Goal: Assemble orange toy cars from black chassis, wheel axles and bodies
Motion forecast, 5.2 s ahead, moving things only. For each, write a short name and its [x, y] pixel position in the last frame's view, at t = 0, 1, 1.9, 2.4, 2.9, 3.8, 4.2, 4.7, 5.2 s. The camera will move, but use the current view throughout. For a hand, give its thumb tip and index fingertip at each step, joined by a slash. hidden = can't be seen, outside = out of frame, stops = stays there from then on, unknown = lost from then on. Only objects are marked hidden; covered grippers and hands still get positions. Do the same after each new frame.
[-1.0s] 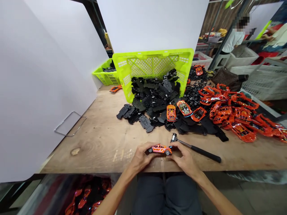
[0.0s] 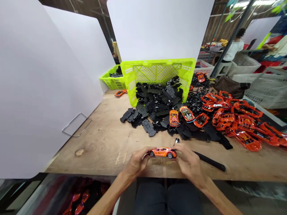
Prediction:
assembled orange toy car: [163, 153] [123, 139] [99, 116] stops
black toy car chassis: [126, 115] [126, 115] [130, 113] [146, 139] [159, 148] [160, 150] [158, 153] [159, 153] [157, 157]
orange toy car body: [174, 118] [174, 118] [183, 113] [174, 124] [176, 126] [176, 126] [176, 126] [175, 124] [157, 152]
left hand: [151, 156]/[157, 150] [120, 132]/[129, 133] [133, 110]/[130, 109] [148, 137]/[148, 136] [158, 140]/[157, 142] [157, 143]/[159, 143] [156, 148]/[155, 149] [158, 149]/[151, 150] [149, 142]/[153, 148]
right hand: [177, 155]/[171, 151] [179, 129]/[180, 123] [191, 115]/[192, 116] [172, 132]/[172, 134] [175, 130]/[174, 132] [158, 139]/[157, 142] [157, 142]/[153, 141] [168, 123]/[178, 119] [162, 159]/[155, 150]

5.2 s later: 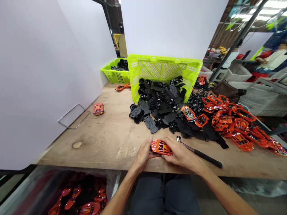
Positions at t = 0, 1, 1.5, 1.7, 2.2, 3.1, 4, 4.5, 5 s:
small hammer with black handle: [198, 153] [198, 153] [198, 153] [198, 153] [198, 153] [198, 153] [197, 151] [193, 159] [192, 166]
black toy car chassis: [161, 152] [158, 152] [168, 152] [168, 152] [171, 151] [168, 150] [167, 163] [164, 175] [162, 174]
orange toy car body: [161, 147] [160, 148] [168, 155] [168, 155] [172, 154] [168, 152] [163, 162] [160, 184] [158, 182]
left hand: [153, 137]/[156, 144] [158, 145]/[153, 147] [167, 157]/[167, 156] [167, 158]/[167, 156] [171, 157]/[170, 155] [167, 150]/[167, 152] [167, 167]/[172, 169] [161, 174]/[167, 175] [159, 171]/[164, 173]
right hand: [165, 154]/[158, 145] [161, 154]/[161, 144] [173, 157]/[171, 153] [173, 156]/[172, 153] [175, 154]/[174, 150] [171, 153]/[171, 150] [189, 148]/[188, 148] [190, 161]/[177, 152] [190, 165]/[174, 160]

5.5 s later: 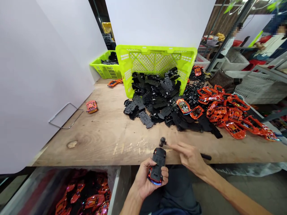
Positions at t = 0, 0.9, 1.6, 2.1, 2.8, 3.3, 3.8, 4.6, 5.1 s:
small hammer with black handle: [184, 149] [190, 138] stops
black toy car chassis: [157, 165] [158, 151] [157, 152] [151, 148] [151, 150] [87, 118] [82, 113] stops
orange toy car body: [154, 173] [159, 148] [160, 146] [153, 144] [153, 144] [84, 114] stops
orange toy car body: [183, 106] [183, 106] [183, 106] [183, 106] [183, 106] [183, 106] [185, 106] [189, 112] [189, 113]
black toy car chassis: hidden hidden hidden hidden hidden hidden hidden [156, 103] [157, 134]
left hand: [155, 163]/[160, 164] [162, 155]/[161, 144] [161, 150]/[161, 142] [154, 147]/[152, 140] [156, 154]/[155, 144] [83, 120]/[76, 115] [121, 108]/[117, 104] [162, 103]/[161, 104] [160, 131]/[154, 129]
right hand: [179, 151]/[167, 146] [167, 151]/[167, 145] [168, 148]/[169, 143] [160, 145]/[161, 142] [156, 146]/[154, 136] [178, 135]/[177, 129] [188, 108]/[192, 104] [204, 111]/[201, 112] [203, 109]/[199, 109]

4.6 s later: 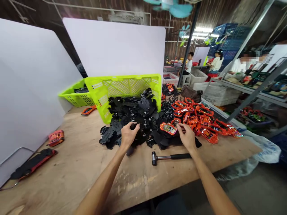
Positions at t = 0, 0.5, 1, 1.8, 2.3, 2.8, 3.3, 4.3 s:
black toy car chassis: [134, 127] [138, 162] [137, 164] [138, 164] [139, 163] [137, 163] [135, 165] [131, 170]
bunch of wheel axles: hidden hidden hidden hidden [174, 111] [172, 109] [170, 108] [139, 144]
left hand: [139, 126]/[139, 126] [140, 159]/[135, 157] [139, 159]/[133, 156] [139, 159]/[135, 157] [140, 158]/[135, 156] [137, 158]/[135, 158] unknown
right hand: [179, 126]/[178, 126] [177, 125]/[174, 125] [179, 115]/[179, 110] [180, 109]/[178, 110] [177, 115]/[173, 109] [170, 120]/[166, 110] [166, 109]/[166, 105] [141, 157]/[134, 139]

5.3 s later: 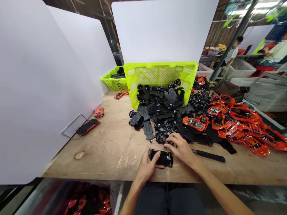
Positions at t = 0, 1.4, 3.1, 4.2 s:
orange toy car body: [195, 123] [195, 123] [164, 165] [165, 164]
black toy car chassis: [161, 158] [164, 163] [163, 172] [162, 167]
left hand: [161, 152]/[157, 152] [162, 159]/[157, 153] [158, 156]/[159, 161] [162, 157]/[157, 162]
right hand: [168, 144]/[168, 142] [163, 173]/[158, 150] [166, 175]/[163, 158] [167, 171]/[164, 154]

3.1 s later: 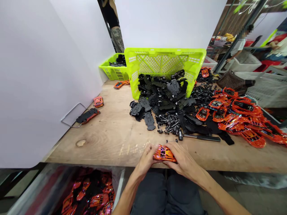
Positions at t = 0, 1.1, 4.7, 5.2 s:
orange toy car body: [164, 153] [164, 149] [178, 155] [164, 177]
black toy car chassis: [164, 159] [163, 155] hidden [167, 171]
left hand: [159, 144]/[160, 149] [163, 145]/[158, 150] [169, 160]/[170, 153] [170, 172]/[174, 170]
right hand: [166, 162]/[164, 147] [167, 158]/[165, 143] [178, 144]/[175, 149] [195, 139]/[192, 139]

